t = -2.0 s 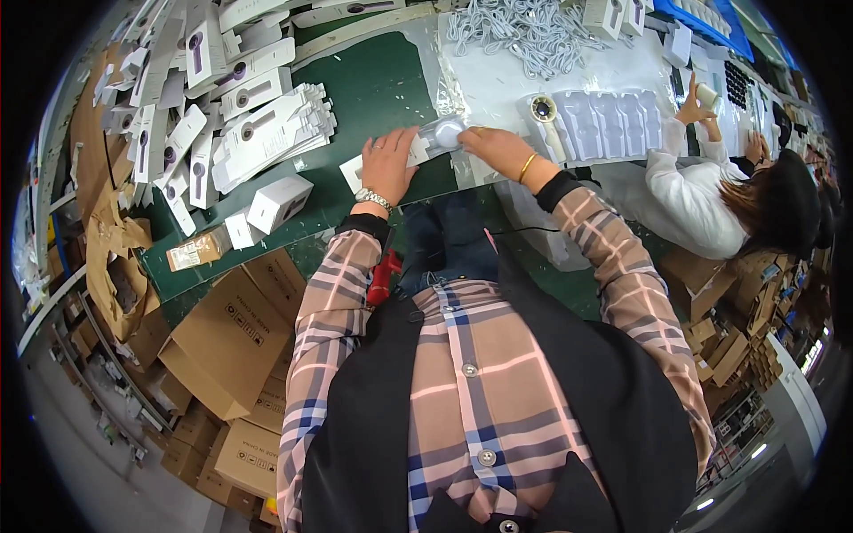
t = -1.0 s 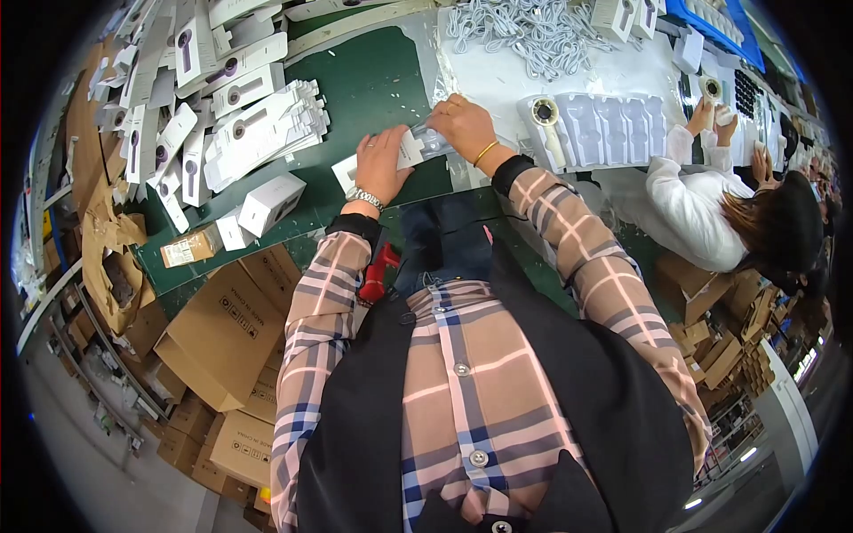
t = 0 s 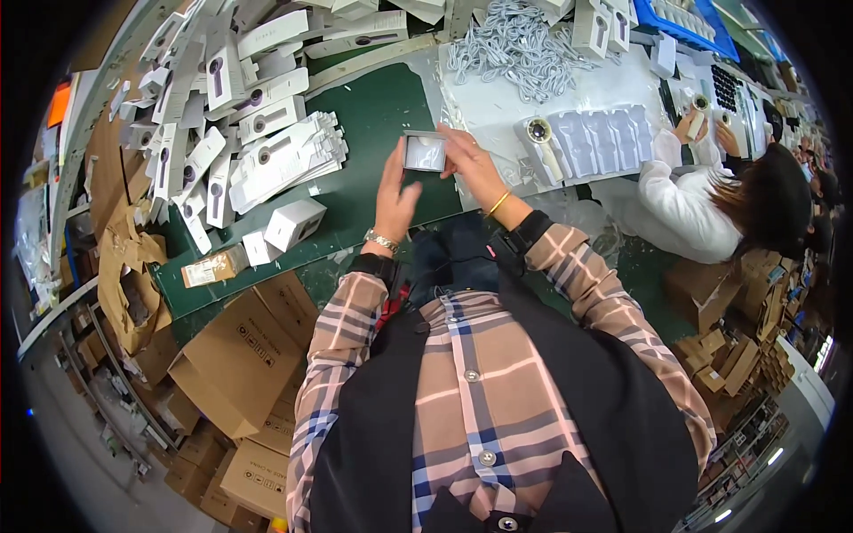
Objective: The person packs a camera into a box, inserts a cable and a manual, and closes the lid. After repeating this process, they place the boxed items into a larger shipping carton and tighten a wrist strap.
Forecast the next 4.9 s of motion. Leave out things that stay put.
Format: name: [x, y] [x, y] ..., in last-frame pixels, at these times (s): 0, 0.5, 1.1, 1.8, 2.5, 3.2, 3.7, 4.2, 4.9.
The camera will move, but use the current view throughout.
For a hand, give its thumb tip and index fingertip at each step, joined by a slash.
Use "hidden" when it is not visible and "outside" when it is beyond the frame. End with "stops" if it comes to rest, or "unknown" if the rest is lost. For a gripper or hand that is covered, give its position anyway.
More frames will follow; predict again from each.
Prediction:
white product box: [424, 153] [424, 147] [426, 147] [425, 148] [426, 148] [427, 147] [427, 145] [421, 144] [342, 176]
left hand: [425, 176]/[399, 140] [426, 158]/[423, 130] [426, 160]/[428, 133] [422, 174]/[428, 142] [426, 173]/[429, 131] [428, 169]/[433, 135] [424, 165]/[431, 134] [429, 166]/[439, 140] [279, 243]/[240, 231]
right hand: [446, 146]/[436, 130] [435, 145]/[432, 124] [441, 157]/[442, 143] [448, 170]/[439, 158] [433, 167]/[439, 159] [438, 168]/[440, 159] [441, 169]/[437, 162] [437, 162]/[440, 149] [353, 192]/[331, 162]

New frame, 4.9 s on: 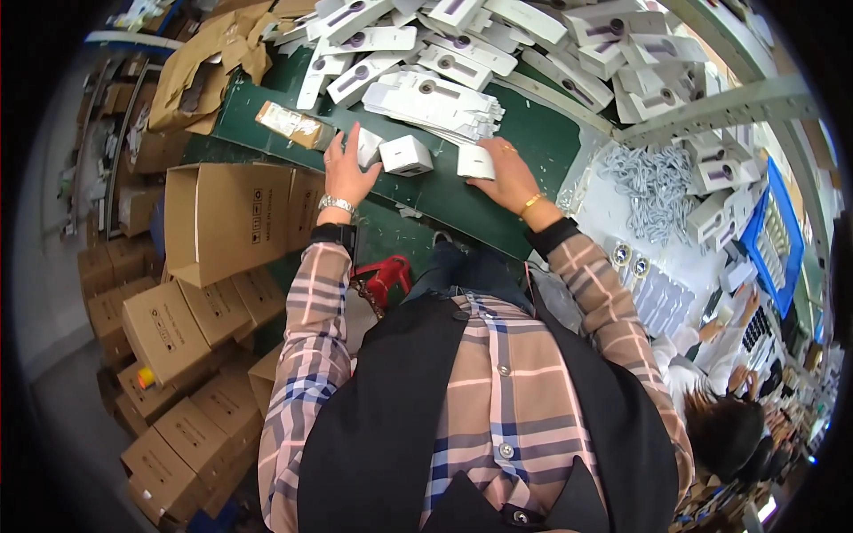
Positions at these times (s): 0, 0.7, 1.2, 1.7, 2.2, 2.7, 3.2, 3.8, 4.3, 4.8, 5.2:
white product box: [476, 161] [418, 166] [421, 162] [264, 190] [147, 235] hidden hidden hidden hidden hidden hidden
white product box: [367, 147] [363, 152] [368, 164] [229, 222] [143, 292] [156, 307] [154, 303] [154, 297] [161, 277] [185, 262] [205, 269]
white product box: [405, 156] [405, 156] [403, 163] [255, 203] [150, 251] [199, 254] [215, 258] [236, 263] hidden hidden hidden
left hand: [376, 161]/[359, 123] [375, 168]/[382, 133] [380, 173]/[385, 141] [251, 228]/[238, 201] [154, 292]/[137, 290] [172, 308]/[160, 316] [176, 301]/[164, 311] [178, 295]/[166, 302] [171, 277]/[159, 277] [182, 285]/[182, 294] [209, 289]/[217, 292]
right hand: [472, 180]/[479, 144] [415, 187]/[400, 150] [418, 180]/[415, 146] [273, 208]/[250, 183] [158, 243]/[140, 239] [203, 245]/[192, 245] [216, 248]/[208, 248] [236, 253]/[229, 255] [182, 263]/[166, 273] [202, 251]/[192, 255] [221, 257]/[211, 257]

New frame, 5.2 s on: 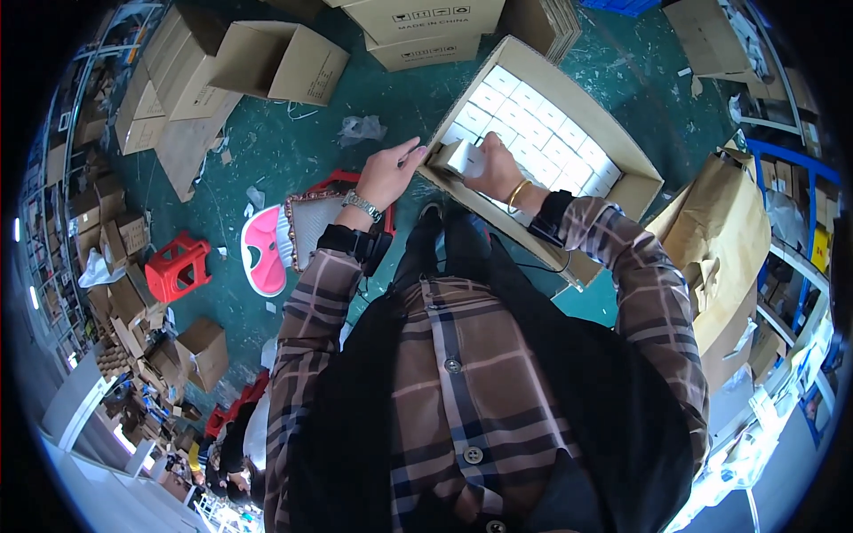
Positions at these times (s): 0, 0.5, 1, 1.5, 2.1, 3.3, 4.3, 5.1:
white product box: hidden hidden hidden hidden hidden [389, 490] [390, 440] [389, 431]
clear plastic tray with device: [340, 446] [340, 446] [340, 446] [340, 446] [340, 446] hidden [345, 435] [364, 441]
left hand: [421, 152]/[415, 140] [429, 161]/[428, 141] [431, 161]/[432, 142] [345, 256]/[340, 236] [300, 418]/[296, 415] [397, 407]/[410, 404] [390, 422]/[406, 433] [387, 417]/[406, 424]
right hand: [466, 177]/[481, 148] [445, 179]/[457, 150] [443, 149]/[451, 140] [389, 239]/[382, 237] [294, 403]/[293, 401] [396, 480]/[388, 472] [337, 426]/[335, 431] [351, 437]/[363, 446]

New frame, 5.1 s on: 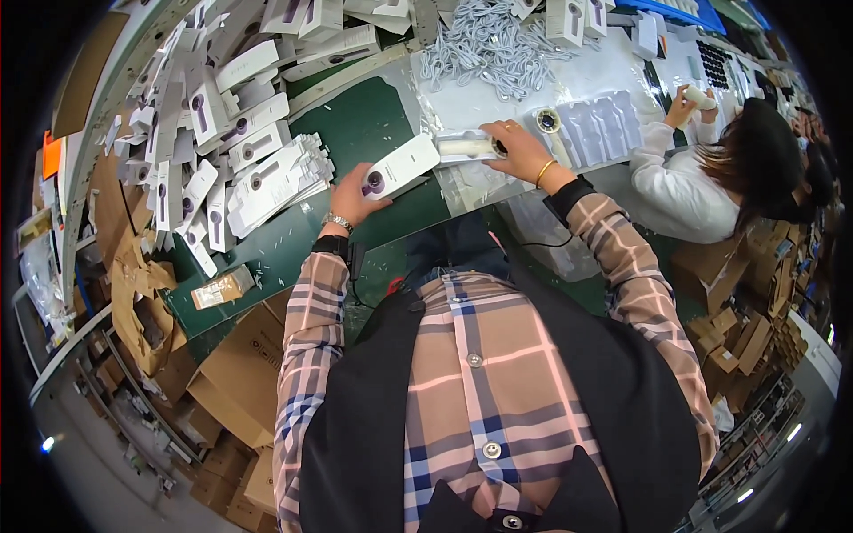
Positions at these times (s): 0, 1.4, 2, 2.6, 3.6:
white product box: [400, 167] [383, 178] [378, 180] [381, 179] [386, 182]
clear plastic tray with device: [471, 145] [433, 155] [425, 155] [433, 158] [421, 157]
coiled white cable: hidden [510, 90] [450, 170] [439, 165] hidden
left hand: [388, 202]/[370, 168] [421, 185]/[415, 144] [455, 164]/[457, 168] [417, 184]/[422, 147] [422, 185]/[413, 150]
right hand: [491, 164]/[479, 134] [494, 104]/[504, 98] [455, 179]/[444, 151] [454, 160]/[451, 148] [437, 155]/[429, 152]

